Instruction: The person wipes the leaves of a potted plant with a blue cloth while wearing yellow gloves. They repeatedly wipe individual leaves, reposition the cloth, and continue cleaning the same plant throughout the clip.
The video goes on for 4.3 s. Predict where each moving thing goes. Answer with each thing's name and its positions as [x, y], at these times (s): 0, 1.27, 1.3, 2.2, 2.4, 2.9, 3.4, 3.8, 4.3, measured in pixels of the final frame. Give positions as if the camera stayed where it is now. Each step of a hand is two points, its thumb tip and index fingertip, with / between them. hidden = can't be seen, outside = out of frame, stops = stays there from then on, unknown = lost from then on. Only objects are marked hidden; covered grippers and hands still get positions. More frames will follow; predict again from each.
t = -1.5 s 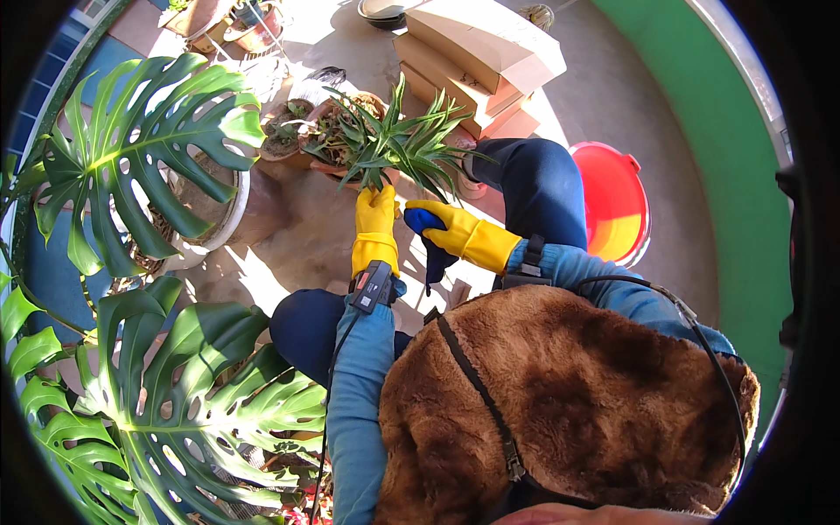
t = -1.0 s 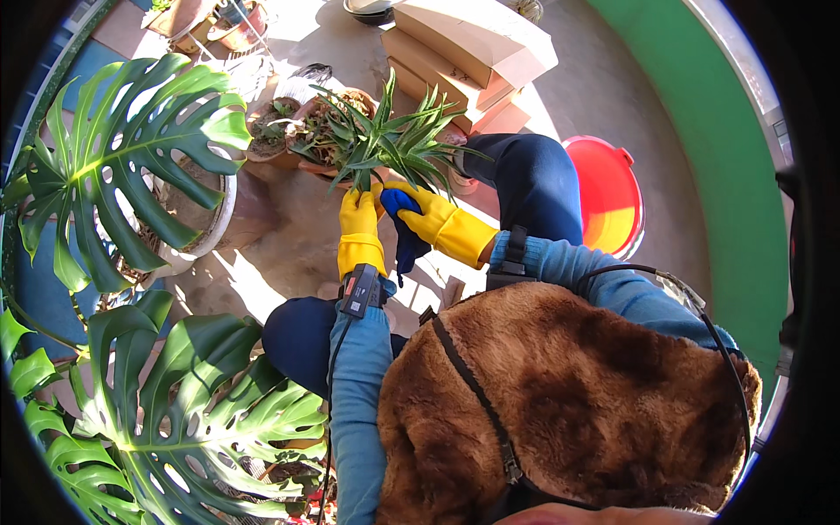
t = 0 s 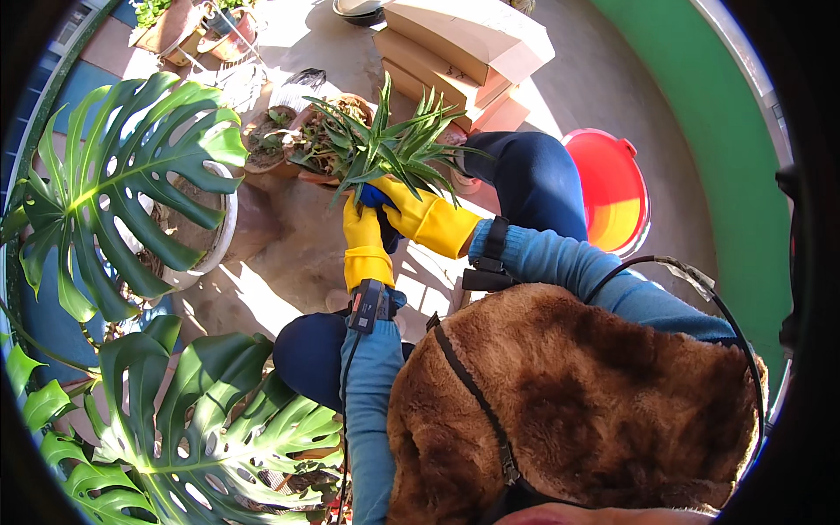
blue cloth: [381, 213] [383, 213] [383, 213] [391, 227] [396, 234] [428, 260] [410, 265] [397, 277] [384, 278]
left hand: [367, 196]/[361, 184] [369, 202]/[369, 189] [369, 202]/[370, 189] [355, 194]/[394, 198] [351, 191]/[394, 190] [343, 199]/[369, 186] [367, 250]/[386, 240] [370, 259]/[364, 254] [349, 263]/[345, 266]
right hand: [387, 210]/[376, 185] [392, 208]/[378, 190] [393, 208]/[379, 190] [395, 215]/[377, 195] [396, 221]/[378, 201] [426, 249]/[406, 237] [409, 244]/[391, 228] [415, 260]/[389, 239] [412, 253]/[387, 233]

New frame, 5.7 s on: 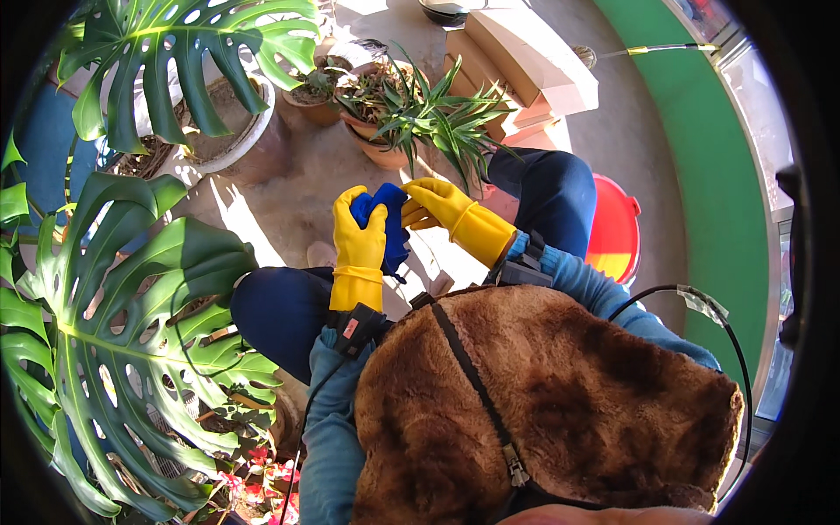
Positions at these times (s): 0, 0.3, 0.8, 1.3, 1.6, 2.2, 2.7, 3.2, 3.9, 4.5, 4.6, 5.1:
blue cloth: [387, 223] [396, 238] [404, 244] [386, 204] [380, 173] [392, 157] [393, 154] [392, 157] [390, 180] [403, 207] [403, 216] [411, 231]
left hand: [381, 206]/[361, 191] [388, 211]/[383, 199] [389, 209]/[384, 202] [378, 175]/[366, 174] [377, 148]/[369, 142] [395, 133]/[390, 126] [402, 135]/[395, 128] [401, 136]/[398, 132] [401, 145]/[402, 139] [413, 176]/[412, 167] [410, 184]/[408, 174] [412, 204]/[409, 194]
right hand: [412, 186]/[400, 194] [402, 194]/[396, 198] [403, 205]/[404, 192] [419, 167]/[409, 161] [429, 156]/[411, 158] [424, 157]/[412, 147] [423, 155]/[411, 144] [417, 155]/[407, 145] [418, 152]/[401, 142] [421, 169]/[404, 162] [427, 176]/[409, 170] [443, 191]/[428, 188]

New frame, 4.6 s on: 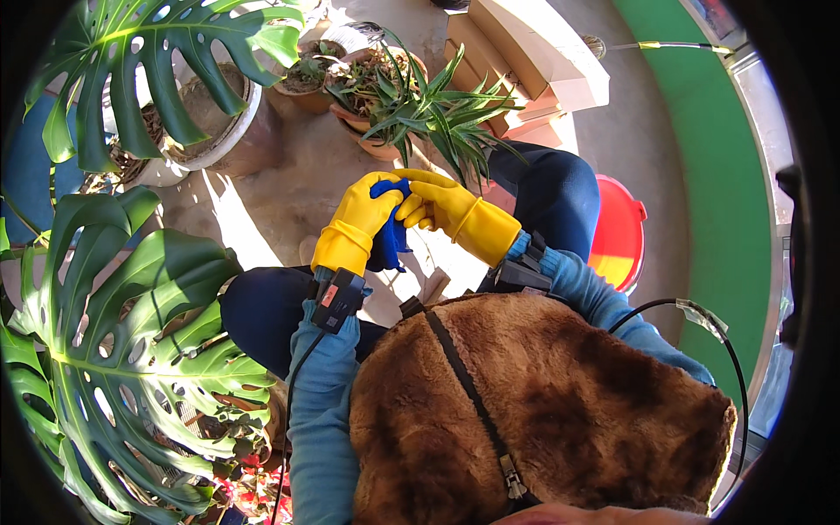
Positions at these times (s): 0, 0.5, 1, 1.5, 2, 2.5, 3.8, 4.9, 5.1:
blue cloth: [388, 226] [398, 240] [391, 254] [408, 245] [409, 240] [422, 226] [407, 171] [477, 234] [484, 222]
left hand: [396, 191]/[395, 179] [399, 212]/[396, 199] [387, 219]/[386, 213] [378, 210]/[398, 209] [388, 219]/[388, 215] [365, 199]/[370, 196] [361, 142]/[380, 146] [415, 188]/[425, 185] [412, 174]/[425, 171]
right hand: [414, 183]/[395, 174] [432, 200]/[415, 196] [421, 228]/[411, 212] [399, 239]/[399, 214] [413, 245]/[389, 214] [416, 214]/[410, 197] [409, 175]/[403, 149] [476, 220]/[469, 194] [487, 203]/[483, 180]

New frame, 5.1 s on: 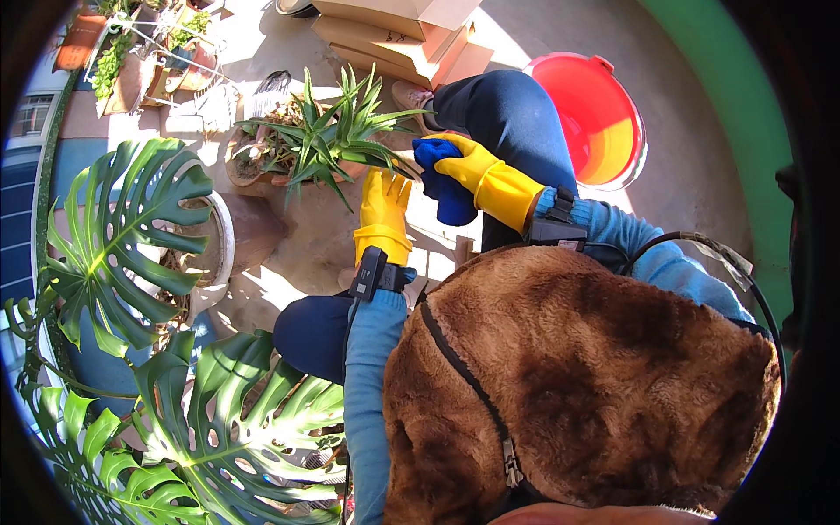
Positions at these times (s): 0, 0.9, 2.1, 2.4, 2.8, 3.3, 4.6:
blue cloth: [445, 180] [403, 144] [408, 168] [419, 176] [432, 187] [436, 215] [398, 152]
left hand: [367, 177]/[381, 164] [354, 160]/[374, 149] [367, 171]/[391, 163] [377, 169]/[398, 150] [372, 163]/[392, 147] [377, 166]/[384, 153] [383, 158]/[377, 155]
right hand: [433, 164]/[422, 143] [400, 142]/[389, 134] [402, 163]/[390, 155] [415, 183]/[404, 178] [432, 196]/[420, 185] [419, 213]/[403, 200] [398, 153]/[375, 141]

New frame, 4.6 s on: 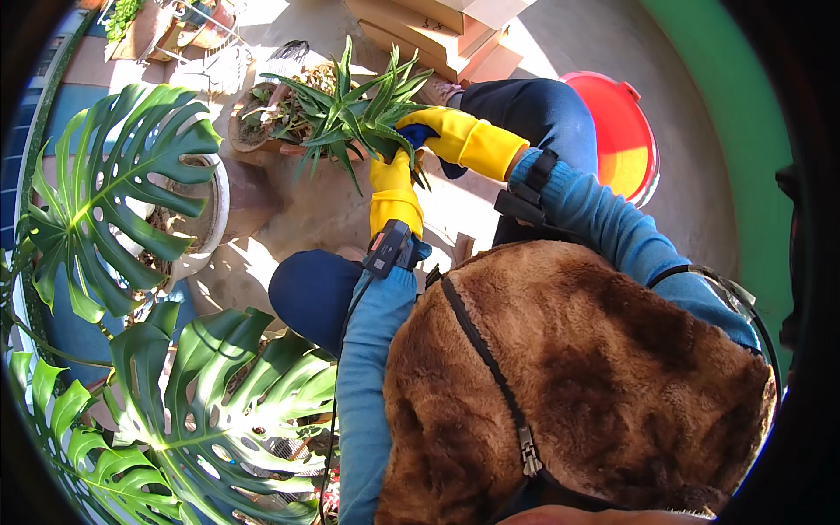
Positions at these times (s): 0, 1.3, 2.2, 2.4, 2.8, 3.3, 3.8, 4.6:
blue cloth: [423, 139] [428, 156] [467, 206] [455, 217] [465, 202] [442, 231] [424, 232] [343, 193]
left hand: [402, 143]/[396, 139] [391, 147]/[404, 143] [382, 150]/[398, 145] [384, 169]/[398, 164] [384, 180]/[394, 174] [433, 197]/[424, 185] [416, 218]/[416, 209] [308, 180]/[311, 185]
right hand: [421, 140]/[400, 124] [437, 154]/[406, 143] [461, 206]/[438, 187] [444, 212]/[423, 191] [454, 193]/[439, 169] [442, 193]/[424, 199] [460, 237]/[428, 229] [417, 245]/[412, 237]

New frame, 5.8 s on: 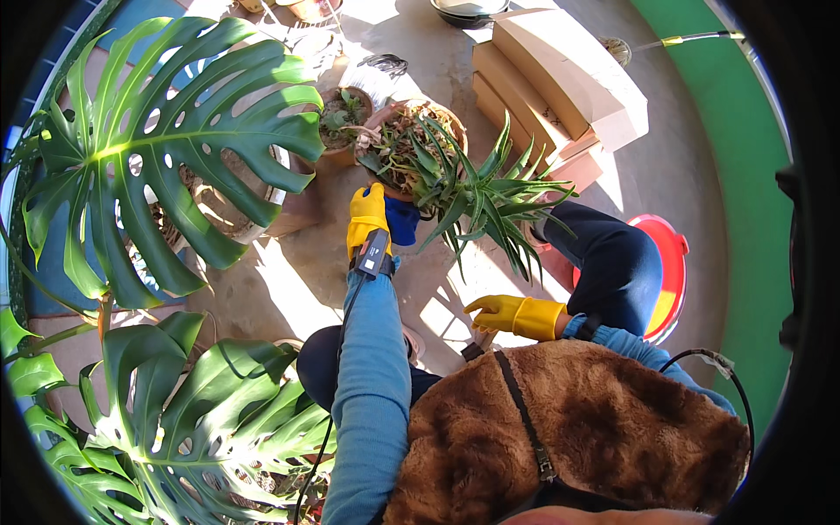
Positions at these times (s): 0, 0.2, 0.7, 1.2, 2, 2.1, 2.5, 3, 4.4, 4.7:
blue cloth: [400, 220] [403, 221] [395, 222] [388, 231] [464, 312] [460, 309] [436, 305] [480, 311] [489, 239] [493, 236]
left hand: [376, 181]/[370, 189] [377, 182]/[373, 193] [372, 188]/[371, 197] [362, 193]/[373, 209] [439, 277]/[444, 264] [429, 276]/[432, 259] [391, 275]/[399, 263] [485, 310]/[463, 271] [460, 191]/[456, 196] [442, 195]/[445, 195]
right hand: [478, 323]/[468, 314] [476, 323]/[467, 312] [471, 324]/[461, 313] [474, 317]/[461, 309] [471, 295]/[462, 282] [477, 294]/[468, 282] [496, 281]/[483, 282] [489, 277]/[473, 273] [491, 238]/[496, 199] [490, 228]/[497, 195]

